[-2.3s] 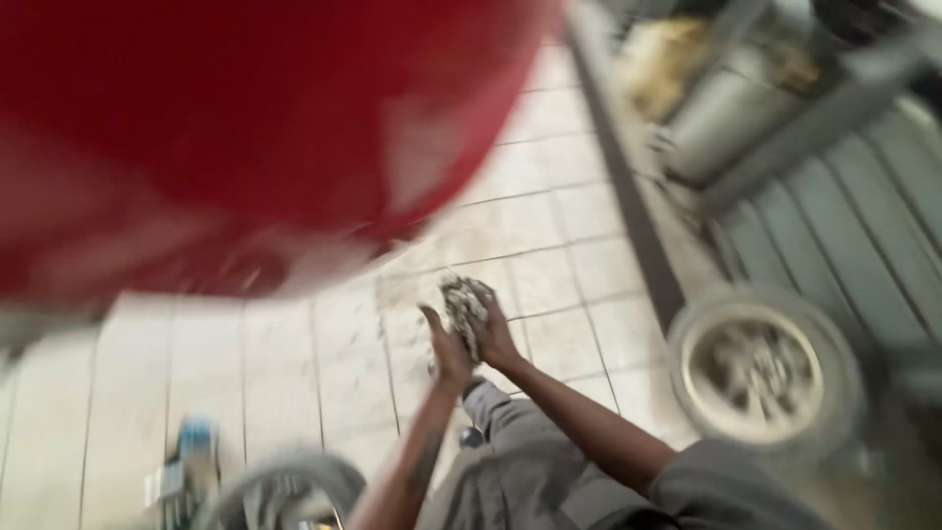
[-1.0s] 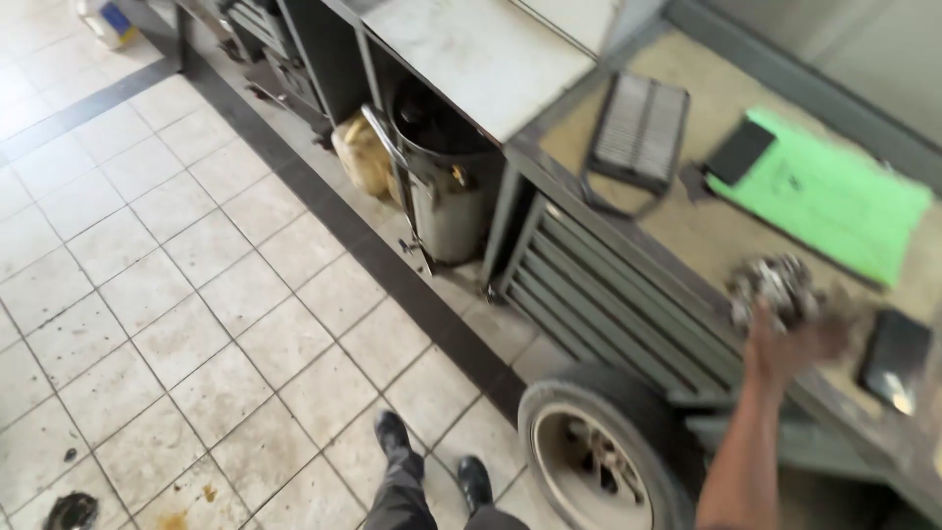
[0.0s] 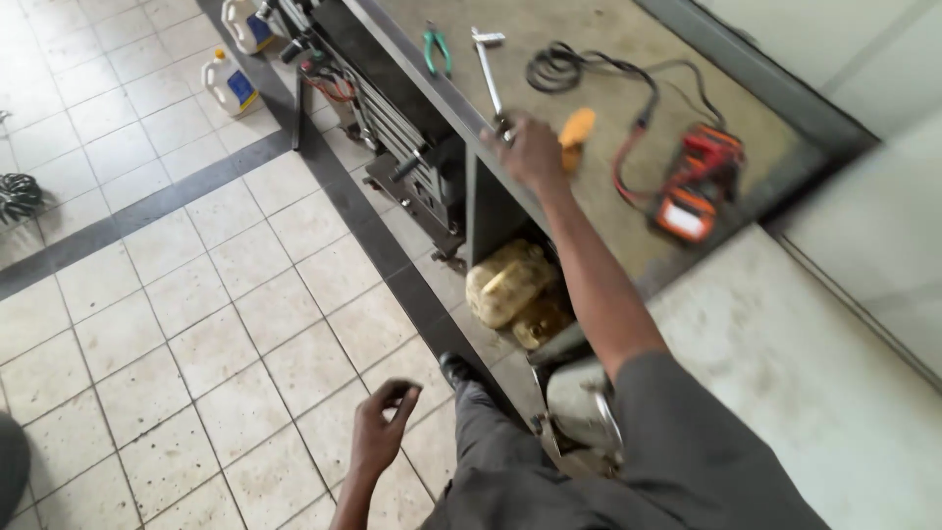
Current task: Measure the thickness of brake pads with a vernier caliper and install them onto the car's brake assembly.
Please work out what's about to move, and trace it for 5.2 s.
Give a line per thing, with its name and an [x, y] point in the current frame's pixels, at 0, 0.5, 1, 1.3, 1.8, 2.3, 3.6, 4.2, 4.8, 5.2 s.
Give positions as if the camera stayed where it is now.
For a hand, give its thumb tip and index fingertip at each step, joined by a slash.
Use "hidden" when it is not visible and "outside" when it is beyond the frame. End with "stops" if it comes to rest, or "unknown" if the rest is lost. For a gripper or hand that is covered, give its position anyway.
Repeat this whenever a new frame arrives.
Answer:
chrome ratchet wrench with socket: [487, 74] [524, 171] outside outside outside outside hidden hidden hidden hidden
left hand: [413, 394]/[414, 393] [363, 400]/[365, 396] outside outside outside outside unknown
right hand: [484, 146]/[504, 130] [499, 125]/[507, 115] outside outside outside outside unknown

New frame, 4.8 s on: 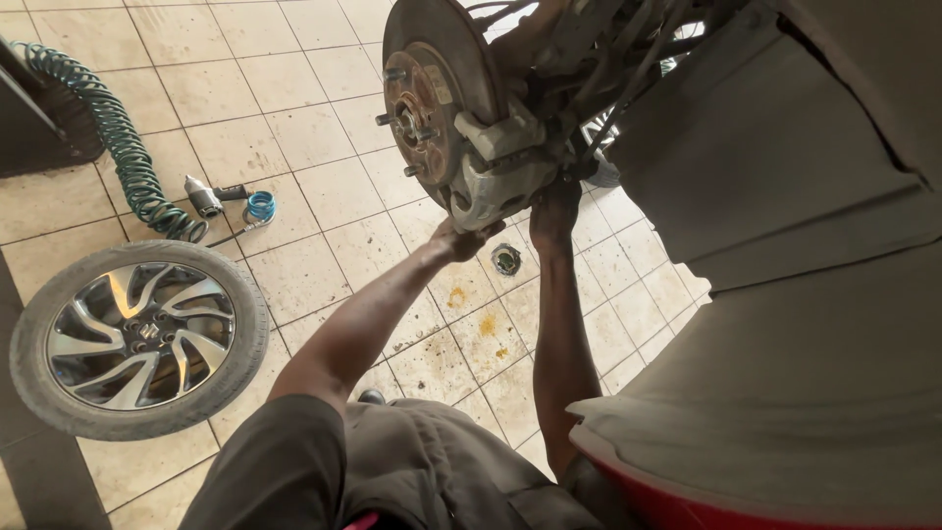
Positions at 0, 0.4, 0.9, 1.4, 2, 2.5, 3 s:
chrome ratchet wrench with socket: hidden hidden [551, 265] hidden hidden [525, 238] [499, 236]
left hand: [495, 222]/[502, 207] [506, 253]/[513, 250] [551, 302]/[559, 295] [518, 265]/[528, 258] [487, 227]/[494, 219] [516, 239]/[515, 241] [592, 274]/[592, 269]
right hand: [547, 183]/[551, 167] [556, 177]/[551, 168] [541, 191]/[542, 176] [553, 180]/[562, 162] [563, 179]/[556, 173] [557, 227]/[540, 209] [538, 234]/[523, 224]

